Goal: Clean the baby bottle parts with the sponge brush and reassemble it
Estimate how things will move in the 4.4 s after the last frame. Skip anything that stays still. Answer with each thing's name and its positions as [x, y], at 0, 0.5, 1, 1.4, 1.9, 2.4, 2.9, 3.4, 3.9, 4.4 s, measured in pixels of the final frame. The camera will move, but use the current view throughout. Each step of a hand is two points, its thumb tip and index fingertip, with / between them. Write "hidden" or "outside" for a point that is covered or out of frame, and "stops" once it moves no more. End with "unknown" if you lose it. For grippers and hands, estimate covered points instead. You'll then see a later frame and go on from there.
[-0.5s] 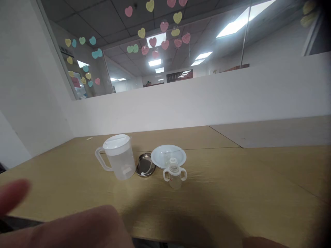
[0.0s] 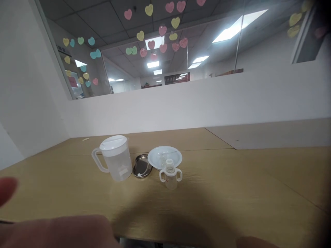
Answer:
yellow sponge brush with green handle: hidden [328, 166] [188, 145] [182, 147] [173, 155] [178, 150] [180, 148] [181, 148] [181, 148] [175, 152]
clear bottle cap: [163, 158] [163, 158] [164, 154] [165, 150] [162, 145] [158, 133] [144, 157] [145, 157] [147, 153] [147, 153]
small clear silicone nipple: hidden hidden hidden [165, 164] [165, 164] [165, 164] [165, 164] [165, 164] [160, 152] [154, 139]

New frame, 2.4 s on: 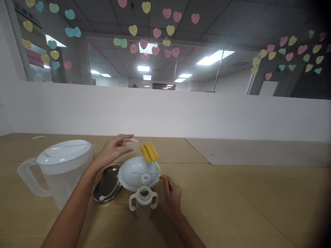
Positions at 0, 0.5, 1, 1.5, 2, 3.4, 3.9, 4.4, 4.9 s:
yellow sponge brush with green handle: [156, 165] [158, 162] [159, 163] [160, 162] [152, 167] [159, 164] [156, 166] [145, 175] [155, 166]
clear bottle cap: [131, 145] [109, 173] stops
white screw ring: [146, 179] [146, 179] [146, 179] [146, 179] [146, 179] [145, 178] [136, 148] [126, 157] [110, 169]
small clear silicone nipple: [138, 182] [138, 182] [138, 182] [133, 168] [126, 150] [106, 185] stops
left hand: [131, 148]/[133, 136] [107, 173]/[114, 166] [112, 170]/[118, 161] [135, 178]/[138, 172] [127, 154]/[131, 148] [144, 184]/[145, 179] [137, 149]/[135, 151] [127, 161]/[131, 150] [106, 172]/[109, 164]
right hand: [164, 177]/[158, 178] [165, 175]/[159, 177] [165, 174]/[160, 177] [166, 173]/[161, 178] [159, 178]/[155, 182] [165, 175]/[161, 179] [162, 176]/[158, 180] [154, 183]/[152, 184] [164, 173]/[161, 182]

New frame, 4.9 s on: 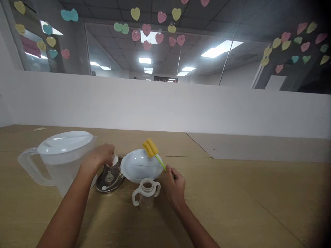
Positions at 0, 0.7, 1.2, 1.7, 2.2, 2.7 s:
yellow sponge brush with green handle: [158, 159] [162, 158] [166, 157] [153, 165] [155, 168] [172, 158]
baby bottle with white handles: [146, 194] [146, 194] [149, 193] [131, 145] [142, 152] [131, 146]
white screw ring: [113, 161] [109, 176] [109, 176] [109, 176] [109, 176] hidden
left hand: [108, 163]/[112, 156] [135, 168]/[134, 159] [149, 201]/[157, 180] [134, 146]/[140, 140] [149, 154]/[154, 154] [134, 146]/[139, 141]
right hand: [168, 166]/[164, 175] [171, 165]/[166, 173] [176, 165]/[170, 173] [163, 172]/[163, 181] [158, 175]/[159, 177] [174, 165]/[171, 173]

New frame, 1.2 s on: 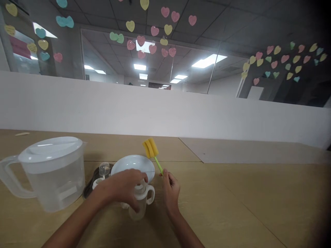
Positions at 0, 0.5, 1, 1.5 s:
yellow sponge brush with green handle: [157, 162] [144, 170] [146, 173] [164, 163]
baby bottle with white handles: [139, 200] [123, 151] [134, 157] [123, 151]
left hand: [138, 208]/[148, 185] [125, 152]/[132, 145] [140, 159]/[146, 159] [126, 152]/[131, 147]
right hand: [166, 170]/[161, 178] [154, 178]/[154, 186] [149, 181]/[150, 182] [165, 170]/[163, 178]

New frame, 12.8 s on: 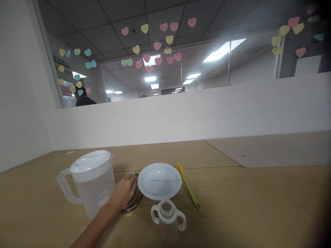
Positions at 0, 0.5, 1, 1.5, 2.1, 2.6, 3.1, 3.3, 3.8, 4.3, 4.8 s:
clear nipple with weighted straw: hidden hidden hidden [139, 171] [144, 166] [146, 166] [150, 169] [151, 168] [153, 170] [155, 169] [158, 168]
thin wire straw brush: [165, 180] [165, 180] [164, 183] [159, 168] [165, 161] [163, 160] [160, 166] [160, 165] [159, 166] [161, 165] [165, 165]
left hand: [134, 180]/[137, 180] [134, 184]/[136, 184] [135, 188]/[137, 186] [136, 174]/[134, 175] [145, 166]/[145, 169] [143, 167]/[145, 170] [147, 169]/[148, 171] [151, 169]/[150, 171] [156, 171]/[153, 174] [157, 169]/[155, 171] [157, 170]/[157, 171]

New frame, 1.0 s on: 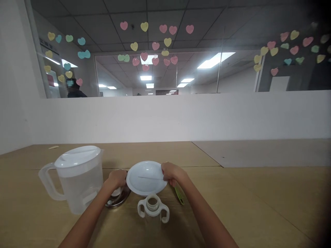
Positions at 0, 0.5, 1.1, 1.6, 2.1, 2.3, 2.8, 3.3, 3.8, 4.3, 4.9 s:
clear nipple with weighted straw: hidden [129, 166] [135, 162] [136, 162] [140, 165] [141, 164] [143, 166] [145, 164] [148, 164] [144, 167] [149, 181]
thin wire straw brush: [153, 178] [148, 164] [156, 156] [153, 155] [150, 161] [150, 160] [149, 162] [151, 161] [155, 160] [175, 153] [156, 170]
left hand: [124, 184]/[126, 182] [126, 169]/[124, 170] [136, 162]/[135, 165] [134, 163]/[135, 166] [137, 165]/[138, 167] [141, 165]/[140, 167] [146, 167]/[143, 169] [146, 165]/[145, 167] [147, 166]/[147, 167] [145, 168]/[144, 169] [149, 183]/[149, 184]
right hand: [167, 180]/[165, 180] [162, 157]/[159, 161] [176, 150]/[171, 156] [173, 150]/[168, 155] [165, 157]/[163, 166] [164, 156]/[162, 166] [158, 160]/[155, 166] [152, 162]/[151, 167] [166, 156]/[163, 162] [200, 147]/[196, 153] [168, 166]/[166, 168]

